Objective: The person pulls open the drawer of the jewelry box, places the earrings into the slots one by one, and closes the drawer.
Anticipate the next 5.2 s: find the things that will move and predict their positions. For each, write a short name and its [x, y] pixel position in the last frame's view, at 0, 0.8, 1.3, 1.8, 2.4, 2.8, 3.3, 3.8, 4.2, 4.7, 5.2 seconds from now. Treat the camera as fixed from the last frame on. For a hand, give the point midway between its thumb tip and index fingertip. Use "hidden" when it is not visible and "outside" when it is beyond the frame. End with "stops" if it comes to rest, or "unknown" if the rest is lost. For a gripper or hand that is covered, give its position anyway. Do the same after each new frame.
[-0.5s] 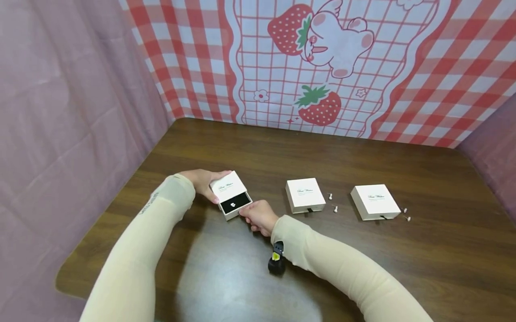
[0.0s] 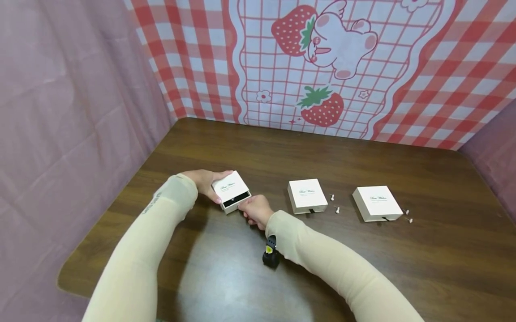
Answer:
white jewelry box with drawer: [231, 191] [230, 189] [234, 190] [242, 185] stops
left hand: [233, 186] [232, 186] [233, 186] [256, 180] [304, 192] [311, 192] [310, 192] [314, 193] [304, 190] stops
right hand: [244, 209] [242, 206] [256, 213] [291, 219] [329, 219] [332, 222] [318, 215] [318, 216] [308, 212] stops

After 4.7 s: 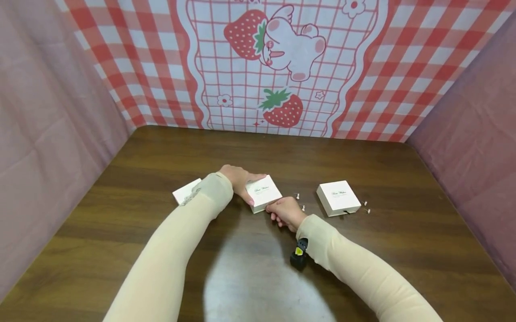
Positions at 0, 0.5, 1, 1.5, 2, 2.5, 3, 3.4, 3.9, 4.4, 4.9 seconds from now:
white jewelry box with drawer: [264, 193] [263, 194] [265, 194] [266, 195] [267, 196] [267, 198] [268, 200] stops
right hand: [272, 212] [273, 212] [274, 215] [276, 218] [277, 220] [280, 223] [281, 226] [282, 229] [283, 230] [285, 232] [286, 234]

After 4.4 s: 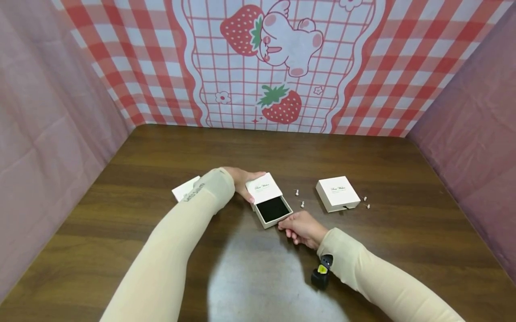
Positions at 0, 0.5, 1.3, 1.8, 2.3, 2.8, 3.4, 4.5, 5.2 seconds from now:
right hand: [283, 228] [285, 231] [285, 232] [301, 224] [307, 204] [306, 205] [305, 205] [308, 209] [309, 209]

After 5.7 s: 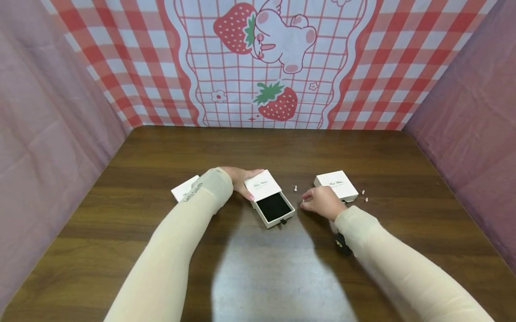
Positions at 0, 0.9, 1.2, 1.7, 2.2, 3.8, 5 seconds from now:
small silver earring: [303, 202] [304, 202] [303, 205] [291, 202] [281, 197] [278, 198] [276, 202]
right hand: [306, 202] [308, 205] [308, 207] [298, 205] [287, 198] [285, 200] [282, 200]

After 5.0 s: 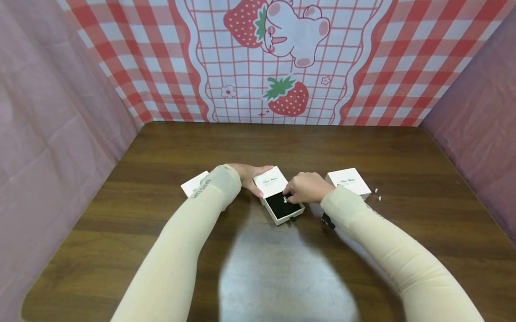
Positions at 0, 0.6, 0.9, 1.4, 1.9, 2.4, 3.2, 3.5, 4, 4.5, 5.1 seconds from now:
right hand: [291, 198] [289, 200] [289, 200] [287, 198] [288, 195] [304, 175] [308, 184] [308, 186] [309, 186] stops

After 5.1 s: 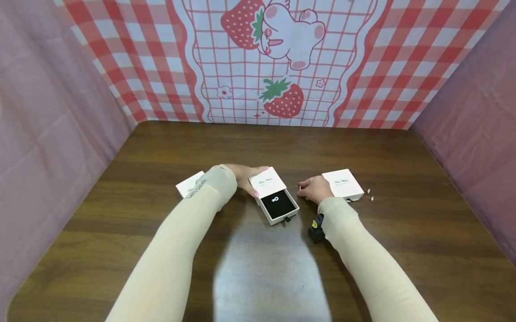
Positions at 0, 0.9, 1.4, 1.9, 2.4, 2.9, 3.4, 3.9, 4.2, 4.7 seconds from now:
small silver earring: [299, 188] [299, 194] [301, 198] [298, 198] [289, 206] [287, 206] hidden hidden hidden [286, 209]
right hand: [302, 190] [303, 197] [306, 199] [302, 199] [295, 206] [294, 206] [295, 207] stops

